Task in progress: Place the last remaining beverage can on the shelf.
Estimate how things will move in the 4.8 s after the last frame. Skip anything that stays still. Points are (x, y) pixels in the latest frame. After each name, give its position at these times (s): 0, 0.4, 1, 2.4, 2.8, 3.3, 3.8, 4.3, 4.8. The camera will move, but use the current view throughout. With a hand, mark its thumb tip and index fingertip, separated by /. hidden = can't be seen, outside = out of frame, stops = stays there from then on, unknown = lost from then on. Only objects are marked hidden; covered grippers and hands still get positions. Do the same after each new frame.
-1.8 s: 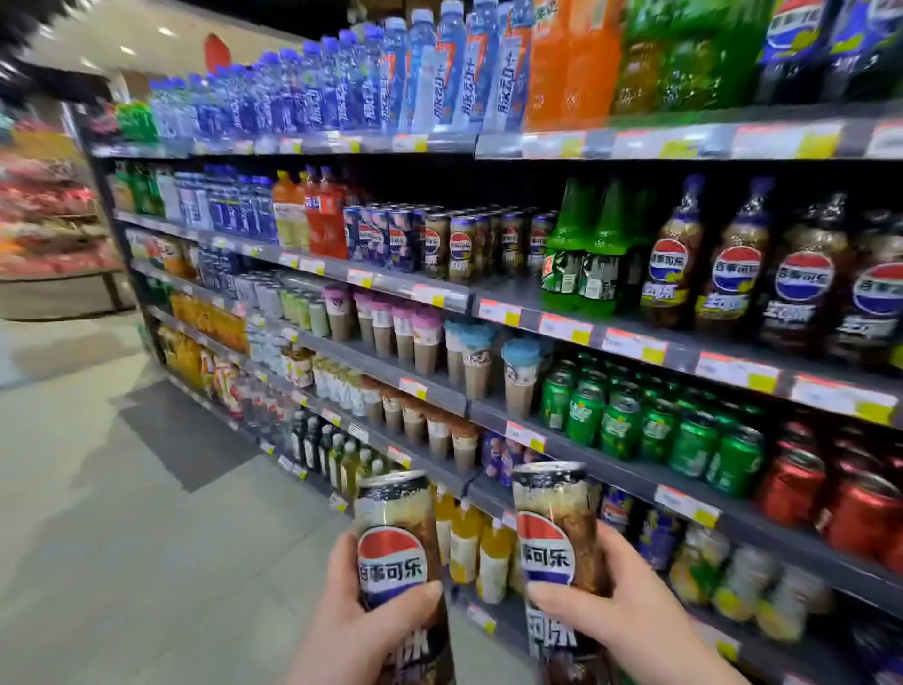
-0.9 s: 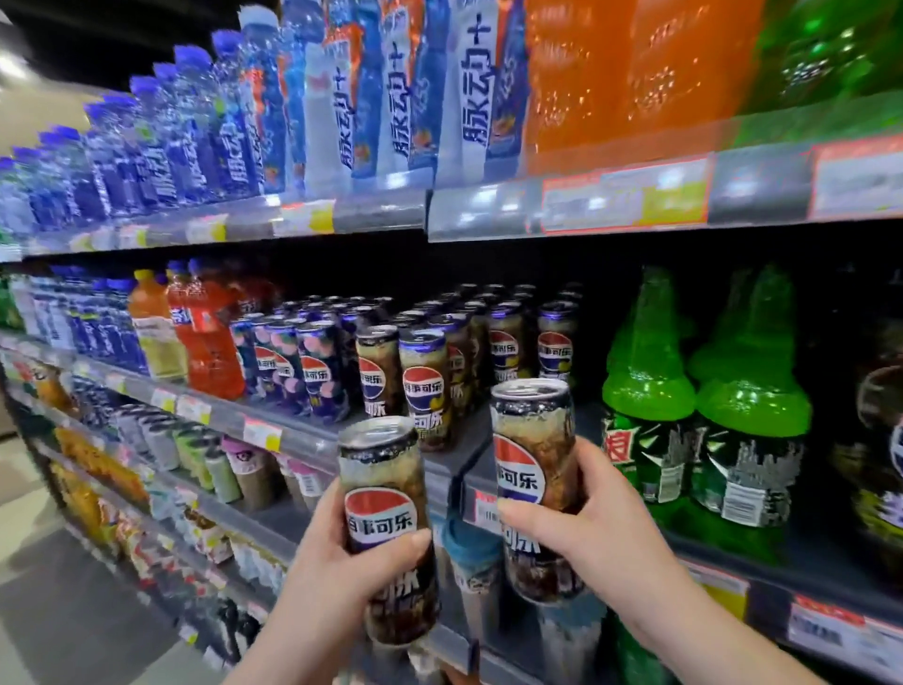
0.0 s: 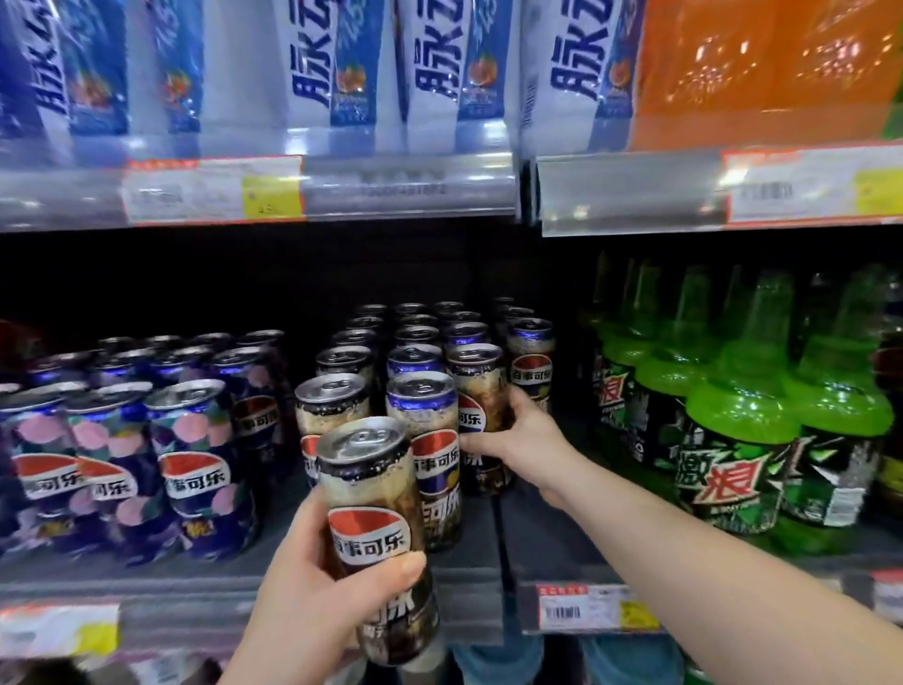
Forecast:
black-rimmed Pepsi can: (378, 540) (384, 530) (383, 532) (394, 536) (394, 535) (394, 534) (394, 527) (393, 537) (390, 544)
black-rimmed Pepsi can: (481, 417) (478, 413) (479, 409) (502, 451) (488, 418) (479, 410) stops
blue-rimmed lemon Pepsi can: (531, 366) (531, 366) (531, 366) (531, 366) (531, 366) (531, 366) (533, 375) (544, 390) (543, 444)
left hand: (427, 604)/(394, 480) (440, 633)/(397, 472) (420, 590)/(399, 478) (431, 587)/(415, 481) (430, 586)/(415, 479) (444, 623)/(418, 482) (437, 639)/(425, 484) (434, 635)/(418, 482) (438, 596)/(407, 483)
right hand: (452, 438)/(477, 387) (458, 460)/(484, 405) (450, 447)/(487, 398) (477, 504)/(486, 432) (466, 457)/(489, 400) (471, 440)/(489, 387) (494, 380)/(540, 357) (512, 400)/(554, 373) (505, 462)/(542, 405)

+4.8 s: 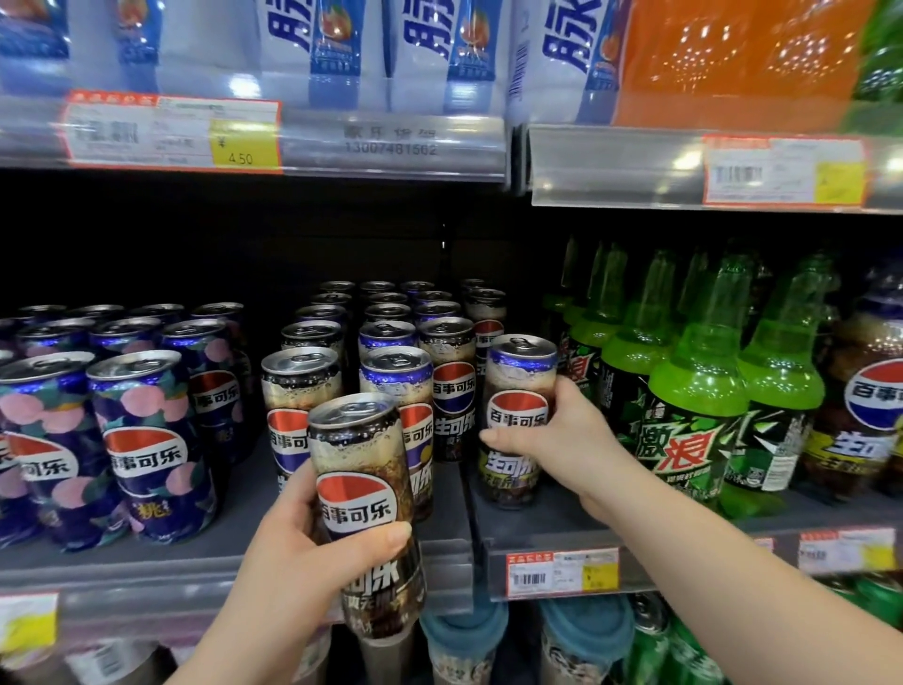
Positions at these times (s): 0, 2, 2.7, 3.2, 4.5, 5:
black-rimmed Pepsi can: (367, 516) (423, 480) (416, 515) (412, 517) (596, 427) (542, 425)
blue-rimmed lemon Pepsi can: (515, 419) (472, 428) stops
black-rimmed Pepsi can: (485, 321) (488, 332) (504, 375) (511, 380) (510, 340) (510, 340)
left hand: (417, 564)/(383, 456) (503, 587)/(446, 445) (464, 560)/(431, 456) (453, 561)/(428, 458) (651, 501)/(546, 371) (467, 509)/(454, 470)
right hand: (478, 436)/(514, 382) (466, 347)/(498, 336) (481, 387)/(509, 355) (487, 392)/(517, 356) (564, 414)/(581, 346) (519, 423)/(540, 347)

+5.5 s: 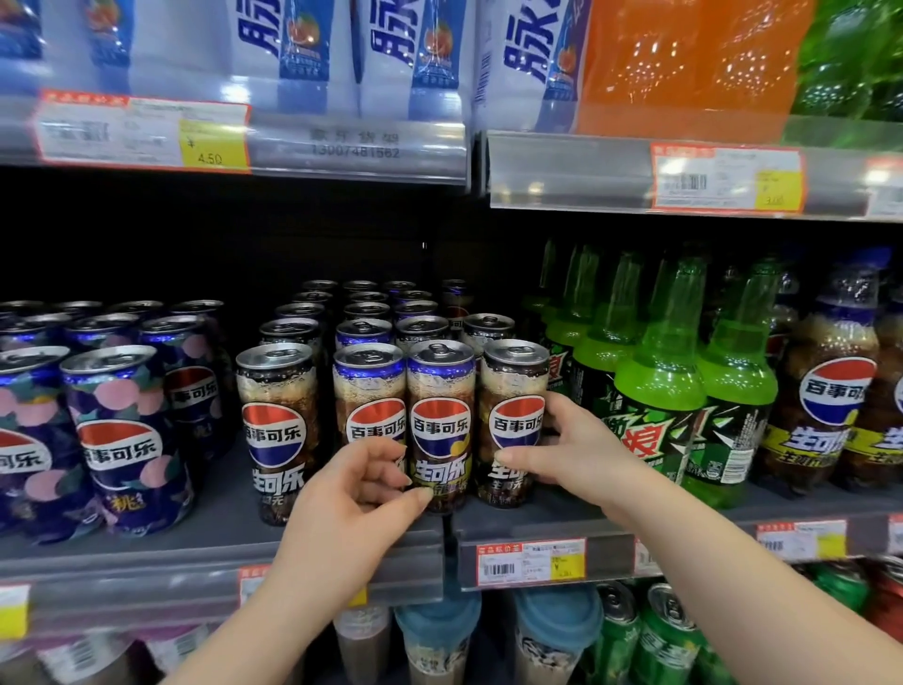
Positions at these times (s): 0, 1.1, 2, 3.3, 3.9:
black-rimmed Pepsi can: (509, 422) (495, 438) (495, 438) (506, 423) (506, 422)
blue-rimmed lemon Pepsi can: (371, 410) (370, 437) (355, 431) stops
left hand: (427, 491)/(415, 452) (313, 471)/(269, 388) (315, 484)/(262, 390) (317, 492)/(277, 410) (320, 499)/(272, 409)
right hand: (489, 456)/(506, 397) (343, 422)/(327, 334) (396, 395)/(387, 319) (497, 413)/(486, 328) (503, 414)/(493, 326)

